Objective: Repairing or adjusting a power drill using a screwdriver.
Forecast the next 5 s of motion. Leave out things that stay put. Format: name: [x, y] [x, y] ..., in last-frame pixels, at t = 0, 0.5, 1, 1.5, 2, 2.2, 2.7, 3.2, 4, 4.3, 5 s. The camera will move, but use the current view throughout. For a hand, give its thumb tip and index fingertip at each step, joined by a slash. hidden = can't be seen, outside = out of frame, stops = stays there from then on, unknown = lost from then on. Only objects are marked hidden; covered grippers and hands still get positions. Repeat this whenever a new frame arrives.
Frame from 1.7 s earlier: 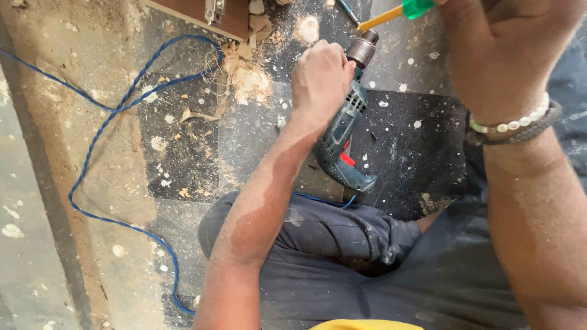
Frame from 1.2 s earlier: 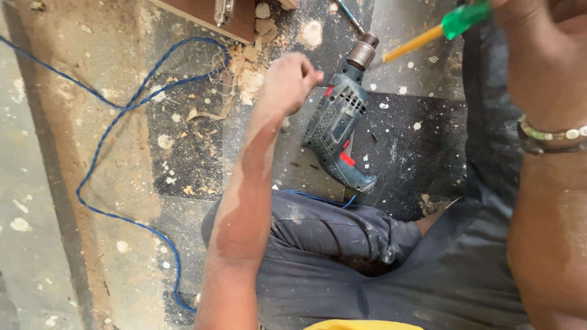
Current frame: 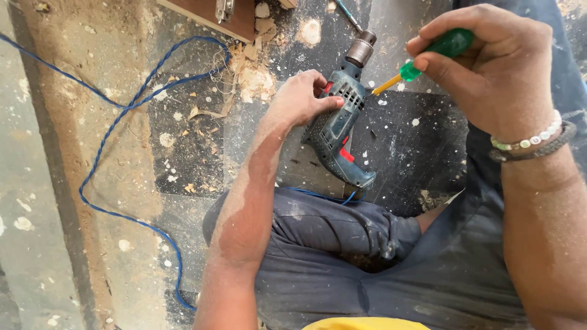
screwdriver with green handle and yellow shaft: [418, 66] [416, 72] [419, 71] [348, 33] [346, 41] [346, 40] [433, 70] [438, 64] [417, 78] [408, 81] [405, 80]
left hand: [343, 104]/[324, 88] [343, 104]/[323, 88] [342, 101]/[322, 79] [350, 71]/[332, 80] [356, 89]/[330, 83] [354, 88]/[331, 83] [367, 89]/[377, 77] [364, 88]/[372, 71] [364, 91]/[379, 74] [369, 98]/[385, 89] [376, 105]/[375, 90]
right hand: [421, 57]/[429, 36] [415, 67]/[420, 47] [418, 71]/[420, 49] [370, 98]/[373, 102] [359, 105]/[363, 109] [362, 94]/[364, 99] [439, 54]/[444, 45] [434, 51]/[447, 42] [405, 87]/[421, 61] [412, 87]/[413, 54] [402, 90]/[421, 47]

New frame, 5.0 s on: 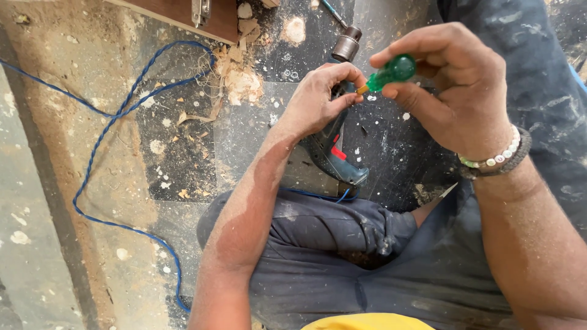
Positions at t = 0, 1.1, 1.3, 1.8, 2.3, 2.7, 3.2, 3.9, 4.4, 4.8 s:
screwdriver with green handle and yellow shaft: [383, 77] [381, 75] [380, 71] [338, 19] [346, 21] [407, 62] [402, 67] [381, 72] [379, 71] [378, 66]
left hand: [362, 101]/[360, 86] [360, 100]/[364, 82] [359, 98]/[359, 85] [308, 63]/[317, 63] [315, 63]/[322, 57] [358, 87]/[372, 75] [357, 95]/[369, 81] [359, 97]/[364, 85] stops
right hand: [381, 88]/[396, 42] [389, 76]/[389, 39] [389, 81]/[389, 26] [344, 112]/[352, 104] [343, 103]/[345, 102] [398, 56]/[403, 38] [377, 80]/[387, 56] [358, 85]/[366, 71] [390, 79]/[365, 56] [368, 83]/[386, 62]

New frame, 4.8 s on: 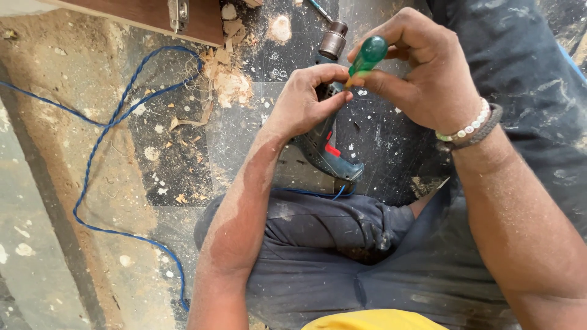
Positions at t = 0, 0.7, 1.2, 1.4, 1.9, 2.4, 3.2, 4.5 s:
screwdriver with green handle and yellow shaft: [365, 60] [348, 72] [353, 79] [360, 75] [371, 58] [372, 59] [352, 84] [376, 62]
right hand: [356, 79]/[372, 56] [356, 90]/[349, 52] [343, 104]/[344, 66] [349, 102]/[356, 58] [356, 75]/[390, 47] [356, 73]/[394, 57] [352, 96]/[349, 68] [364, 86]/[381, 51]

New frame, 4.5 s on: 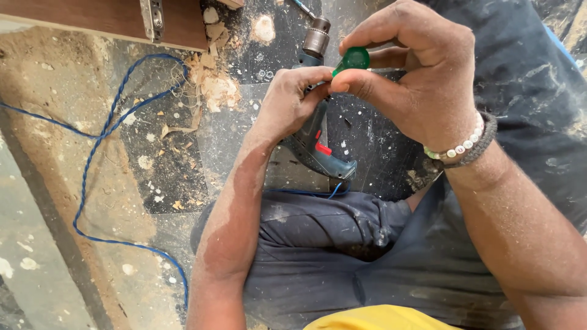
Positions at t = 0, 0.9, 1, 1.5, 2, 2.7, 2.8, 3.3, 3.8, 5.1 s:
screwdriver with green handle and yellow shaft: [350, 62] [343, 66] [341, 67] [346, 70] [338, 75] [375, 57] [398, 65] [478, 42] [461, 49] [364, 97]
blue-grey corded power drill with red trigger: [311, 118] [311, 118] [311, 118] [311, 119] [312, 119] [309, 119] [309, 119] [305, 122] [317, 130] [326, 123]
left hand: [331, 87]/[339, 76] [331, 90]/[333, 82] [335, 91]/[333, 84] [337, 90]/[330, 84] [335, 91]/[330, 80] [344, 102]/[328, 45] [331, 122]/[290, 48] [308, 111]/[316, 77] [287, 97]/[348, 97] [345, 122]/[302, 85]
right hand: [340, 88]/[354, 50] [330, 87]/[339, 48] [330, 80]/[333, 50] [327, 83]/[331, 54] [323, 98]/[325, 67] [369, 56]/[378, 30] [401, 63]/[409, 40] [540, 35]/[532, 29] [488, 57]/[496, 40] [355, 113]/[367, 86]

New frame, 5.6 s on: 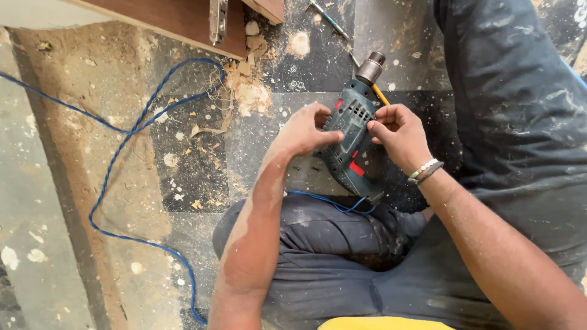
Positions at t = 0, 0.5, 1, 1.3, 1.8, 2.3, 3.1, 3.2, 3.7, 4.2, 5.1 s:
screwdriver with green handle and yellow shaft: [383, 99] [383, 99] [397, 105] [509, 94] [386, 78] [353, 88] [329, 97] [333, 93] [327, 91] [310, 93] [307, 93]
blue-grey corded power drill with red trigger: [349, 129] [351, 129] [349, 131] [337, 127] [335, 126] [338, 126] [340, 126] [341, 126] [332, 130] [326, 134] [319, 128]
left hand: [340, 138]/[327, 113] [351, 147]/[330, 119] [363, 144]/[327, 105] [354, 140]/[314, 109] [345, 142]/[317, 113] [349, 142]/[318, 112] [345, 139]/[320, 107] [342, 135]/[321, 101] [326, 110]/[331, 98] [328, 115]/[323, 96] [308, 103]/[320, 87]
right hand: [371, 124]/[375, 117] [372, 119]/[376, 120] [408, 120]/[419, 108] [510, 93]/[524, 89] [449, 73]/[391, 87] [388, 91]/[368, 80] [327, 112]/[321, 77] [331, 106]/[326, 66] [334, 91]/[315, 69] [311, 128]/[299, 96] [336, 124]/[338, 81]

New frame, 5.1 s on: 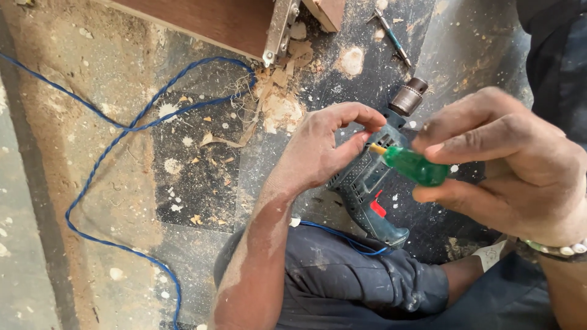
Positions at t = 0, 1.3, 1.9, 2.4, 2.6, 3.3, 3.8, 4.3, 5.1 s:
screwdriver with green handle and yellow shaft: [404, 160] [421, 163] [419, 156] [420, 165] [416, 163] [406, 154] [402, 154] [407, 162] [415, 163]
left hand: [364, 138]/[380, 122] [402, 175]/[399, 151] [390, 155]/[401, 140] [373, 156]/[395, 142] [383, 156]/[387, 143] [385, 160]/[392, 138] [386, 157]/[390, 135] [383, 153]/[382, 140] [388, 149]/[382, 143]
right hand: [419, 195]/[441, 151] [401, 203]/[414, 152] [417, 186]/[421, 143] [435, 184]/[404, 149] [405, 204]/[395, 155] [421, 175]/[404, 154] [417, 166]/[405, 153] [411, 175]/[403, 151] [406, 196]/[390, 149]

